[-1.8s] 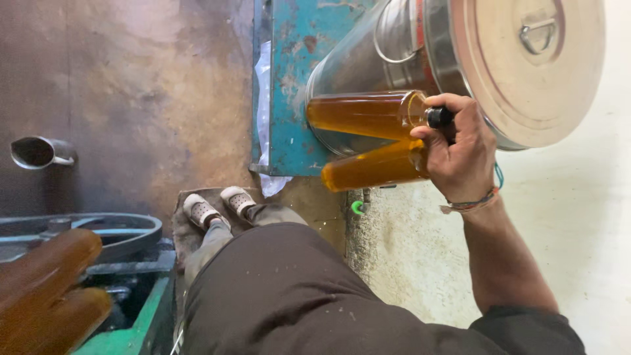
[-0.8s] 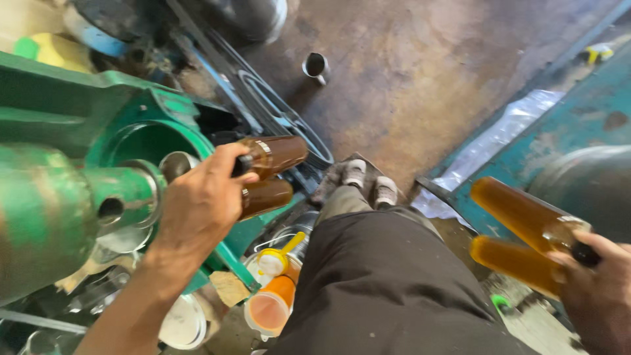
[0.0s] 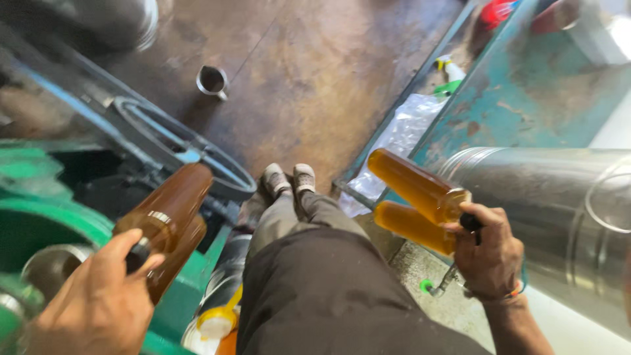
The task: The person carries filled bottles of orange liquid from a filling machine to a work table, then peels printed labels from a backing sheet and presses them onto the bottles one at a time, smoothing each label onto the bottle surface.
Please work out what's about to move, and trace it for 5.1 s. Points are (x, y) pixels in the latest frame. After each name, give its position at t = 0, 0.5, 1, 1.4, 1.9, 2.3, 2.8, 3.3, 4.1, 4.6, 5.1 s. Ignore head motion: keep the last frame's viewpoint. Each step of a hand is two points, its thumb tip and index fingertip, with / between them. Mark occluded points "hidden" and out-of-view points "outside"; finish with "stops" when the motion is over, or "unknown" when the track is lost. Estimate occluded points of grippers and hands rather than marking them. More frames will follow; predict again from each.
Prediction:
black-capped bottle of orange liquid: (419, 187) (417, 187) (438, 203) (434, 216) (424, 181) (437, 143) (422, 65) outside outside outside outside
black-capped bottle of orange liquid: (414, 227) (418, 230) (439, 256) (443, 273) (419, 232) (421, 189) (408, 103) outside outside hidden hidden
black-capped bottle of amber liquid: (168, 209) (164, 203) (187, 230) (222, 248) (185, 196) (132, 133) (74, 54) outside outside hidden hidden
black-capped bottle of amber liquid: (177, 256) (172, 249) (192, 269) (222, 280) (191, 237) (151, 184) (106, 120) outside outside hidden outside
left hand: (154, 256)/(130, 237) (143, 243)/(124, 218) (168, 276)/(154, 258) (200, 293)/(191, 277) (168, 230)/(152, 211) (104, 151)/(78, 134) (37, 44)/(6, 23) outside outside unknown
right hand: (455, 219)/(470, 206) (448, 219)/(469, 203) (479, 247)/(494, 240) (470, 255)/(488, 245) (458, 212)/(476, 207) (472, 168)/(486, 161) (450, 56)/(459, 47) outside outside unknown

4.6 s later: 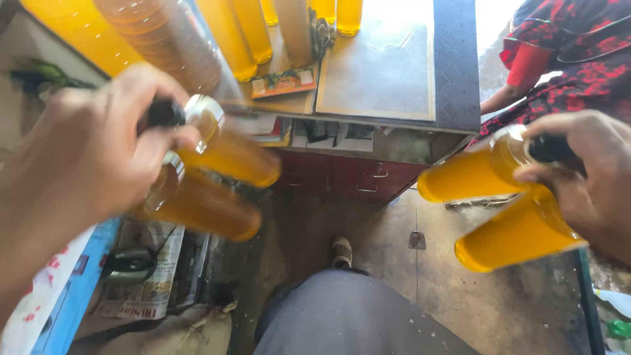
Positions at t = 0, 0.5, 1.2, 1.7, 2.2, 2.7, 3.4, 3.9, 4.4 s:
black-capped bottle of orange liquid: (478, 170) (419, 34) (387, 10) (381, 16) (390, 21) (383, 7) (383, 25) stops
black-capped bottle of orange liquid: (518, 232) (425, 59) (413, 7) outside (435, 13) outside (385, 29) stops
black-capped bottle of amber liquid: (222, 146) (355, 21) outside outside outside outside outside outside hidden
black-capped bottle of amber liquid: (197, 200) (324, 54) (336, 37) stops
left hand: (193, 134)/(172, 102) outside outside outside outside outside (395, 11)/outside unknown
right hand: (523, 168)/(540, 136) outside outside outside outside outside (415, 105)/(419, 112) (431, 115)/(430, 128) (389, 256)/(374, 260)

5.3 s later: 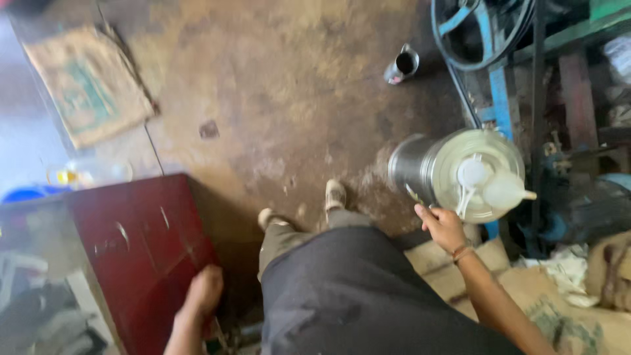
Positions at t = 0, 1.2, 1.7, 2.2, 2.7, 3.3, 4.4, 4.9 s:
left hand: (223, 272)/(221, 267) outside outside outside outside outside outside outside
right hand: (412, 205)/(422, 225) outside/(487, 1) outside outside outside outside outside outside

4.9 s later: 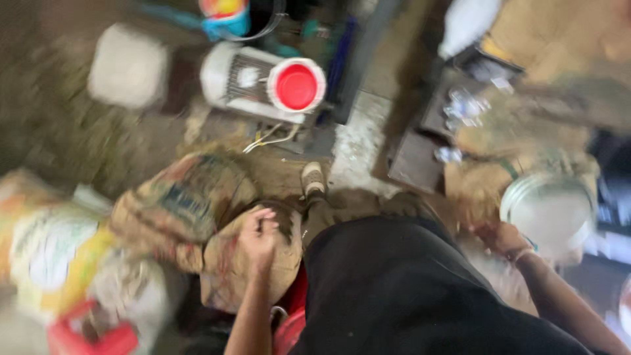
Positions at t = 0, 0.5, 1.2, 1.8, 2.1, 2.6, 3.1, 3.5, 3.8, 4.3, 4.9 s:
left hand: (268, 208)/(269, 202) (371, 166)/(370, 164) (564, 268)/(573, 269) outside outside outside outside outside outside outside outside
right hand: (454, 224)/(456, 221) (453, 303)/(451, 304) outside outside outside outside outside outside outside outside outside

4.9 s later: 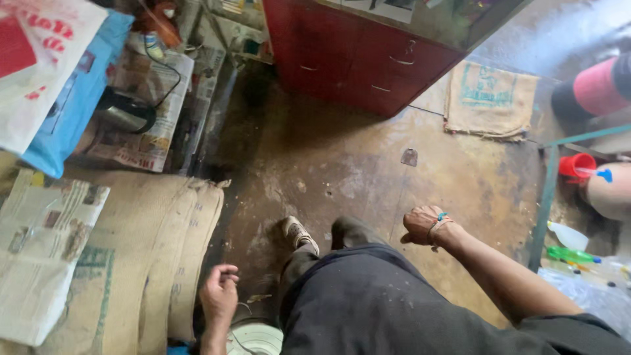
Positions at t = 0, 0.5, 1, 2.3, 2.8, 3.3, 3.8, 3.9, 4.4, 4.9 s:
left hand: (230, 273)/(236, 263) (211, 153)/(221, 145) (233, 18)/(244, 12) outside outside outside outside outside outside outside
right hand: (403, 239)/(420, 232) (384, 78)/(377, 104) outside outside outside outside outside outside outside outside

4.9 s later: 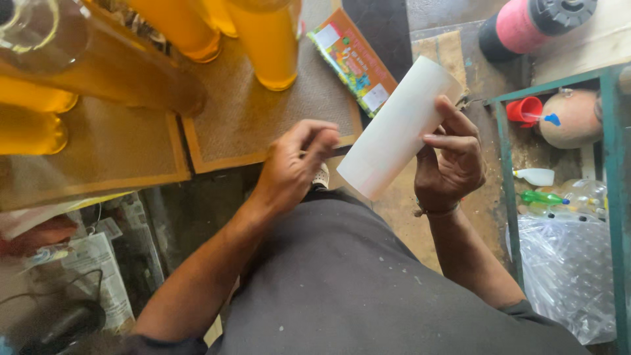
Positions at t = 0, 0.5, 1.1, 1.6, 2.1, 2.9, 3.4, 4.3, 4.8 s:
single orange printed label: (398, 126) (338, 170) (338, 178) (369, 178) (356, 145) (360, 182) (369, 164) (352, 159) (330, 177)
white backing sheet: hidden hidden hidden hidden hidden hidden hidden (418, 166) (398, 176)
left hand: (333, 144)/(327, 123) (343, 182)/(334, 156) (333, 187)/(322, 172) (339, 196)/(328, 179) (289, 128)/(319, 146) (336, 236)/(338, 204) (337, 224)/(334, 211) (310, 167)/(308, 177) (297, 160)/(296, 169)
right hand: (420, 132)/(432, 135) (361, 178)/(364, 168) (343, 206)/(358, 182) (412, 160)/(417, 165) (386, 182)/(386, 182) (391, 188)/(386, 187) (395, 190)/(388, 190) (435, 178)/(415, 160) (377, 188)/(381, 165)

